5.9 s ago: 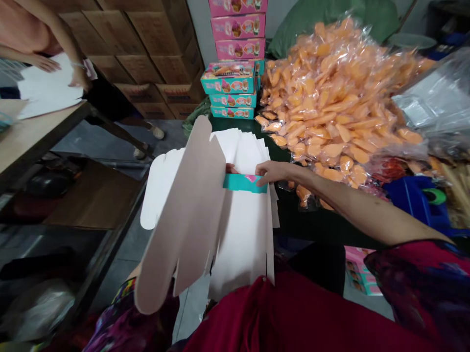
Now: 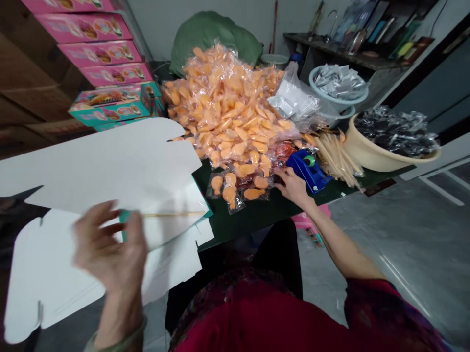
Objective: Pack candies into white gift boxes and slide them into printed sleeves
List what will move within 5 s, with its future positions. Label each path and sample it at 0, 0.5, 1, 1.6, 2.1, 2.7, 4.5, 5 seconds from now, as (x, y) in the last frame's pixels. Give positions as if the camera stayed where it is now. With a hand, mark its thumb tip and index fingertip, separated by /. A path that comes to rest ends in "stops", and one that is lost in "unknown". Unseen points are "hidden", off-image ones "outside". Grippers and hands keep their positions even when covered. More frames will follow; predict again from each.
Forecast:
wooden skewer: (173, 214) (162, 211) stops
round black wrapped candy: (276, 180) (276, 178) (189, 189) (191, 201) (193, 211) stops
wrapped orange drumstick candy: hidden hidden hidden hidden hidden hidden (285, 136) (250, 124)
left hand: (137, 214)/(111, 202) (279, 177)/(278, 178) (195, 189)/(191, 186) (242, 186)/(253, 184) (281, 172)/(280, 175) (249, 159)/(249, 167) (276, 140)/(281, 143) (244, 152)/(241, 166)
right hand: (278, 185)/(275, 173) (277, 183)/(278, 174) (288, 182)/(288, 182) (281, 183)/(278, 179) (287, 183)/(282, 182) (263, 151)/(260, 152) (335, 133)/(331, 132) unknown

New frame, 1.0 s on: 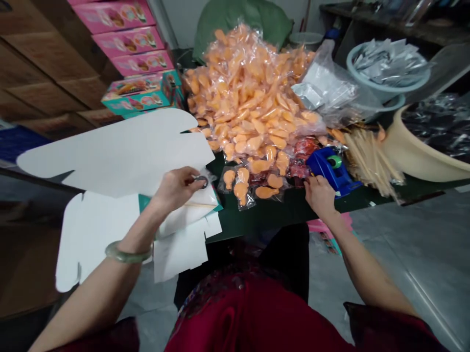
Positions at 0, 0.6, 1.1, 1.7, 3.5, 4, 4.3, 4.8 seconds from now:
round black wrapped candy: (201, 182) (203, 194) (204, 203) stops
small silver sachet: hidden hidden hidden (289, 146) hidden hidden (167, 230) (167, 230)
wrapped orange drumstick candy: hidden hidden hidden hidden (310, 133) (263, 120) (107, 197) (35, 256)
left hand: (207, 182)/(204, 179) (255, 184)/(267, 182) (299, 171)/(298, 175) (265, 156)/(264, 164) (297, 135)/(303, 139) (258, 149)/(255, 164) (127, 188)/(134, 194) (80, 239)/(85, 230)
right hand: (306, 183)/(306, 183) (298, 184)/(295, 179) (304, 185)/(299, 182) (280, 148)/(278, 149) (374, 129)/(368, 128) unknown

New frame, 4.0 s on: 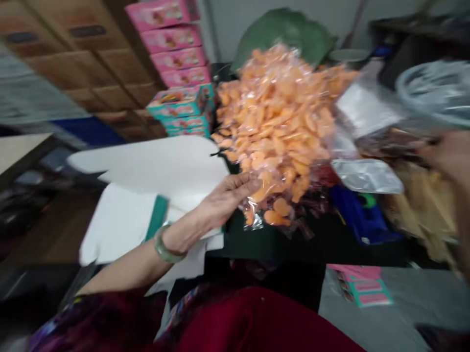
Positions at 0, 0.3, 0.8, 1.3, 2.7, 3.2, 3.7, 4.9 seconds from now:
wrapped orange drumstick candy: (263, 186) (139, 202) (100, 232) (120, 224) (173, 205) stops
gold foil packet: hidden hidden (152, 218) (155, 220) (152, 230) stops
wrapped orange drumstick candy: hidden hidden hidden hidden (288, 175) (227, 190) (169, 195) (171, 222)
wrapped orange drumstick candy: hidden hidden hidden hidden (258, 184) (156, 222) (161, 230) (164, 228)
left hand: (268, 180)/(264, 192) (141, 196)/(147, 200) (96, 234)/(104, 224) (112, 226)/(123, 215) (281, 181)/(272, 181) (172, 217)/(171, 211) (155, 233)/(164, 228) (268, 238)/(277, 223)

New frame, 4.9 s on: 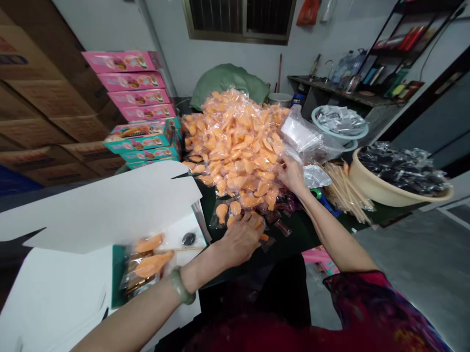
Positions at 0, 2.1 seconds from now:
left hand: (258, 244)/(262, 228) (91, 264)/(90, 255)

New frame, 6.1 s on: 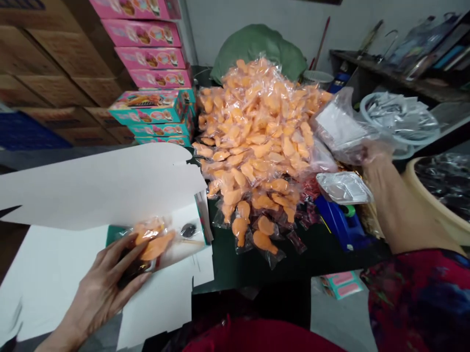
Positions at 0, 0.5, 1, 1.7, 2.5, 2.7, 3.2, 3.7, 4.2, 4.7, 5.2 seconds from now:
teal printed gift box with white interior: (160, 233) (160, 233) (160, 233) (160, 233) (155, 234) (158, 234) (155, 261) (136, 249) (125, 257) (124, 258) (133, 255)
small foil tray: (343, 187) (344, 184) (217, 202) (186, 226) (179, 234) (179, 234) hidden hidden hidden hidden hidden
left hand: (140, 269)/(146, 242) (145, 268)/(152, 241) (158, 251)/(163, 233) (146, 253)/(146, 253) (80, 221)/(72, 238) (95, 236)/(97, 235) (115, 308)/(81, 274) (48, 265)/(74, 260) (55, 266)/(68, 272) (55, 269)/(68, 252) outside/(43, 247)
right hand: (356, 136)/(351, 141) (359, 199)/(346, 193) (222, 205)/(217, 194) (184, 241)/(180, 223) (190, 186)/(190, 181) (190, 206)/(186, 191) (190, 282)/(184, 222) unknown

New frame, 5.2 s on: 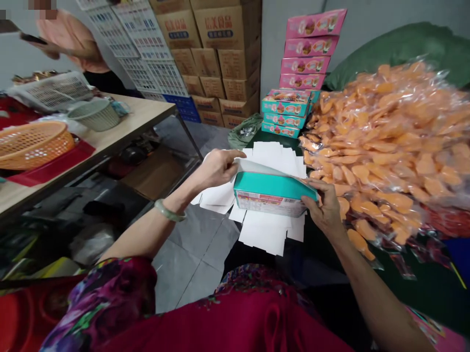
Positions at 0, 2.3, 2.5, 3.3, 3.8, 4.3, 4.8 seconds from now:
teal printed gift box with white interior: (273, 191) hidden (301, 211) (299, 203) (299, 202) (298, 203) (304, 207)
right hand: (299, 196)/(307, 185) outside outside (322, 200)/(340, 192) (317, 202)/(320, 205) unknown

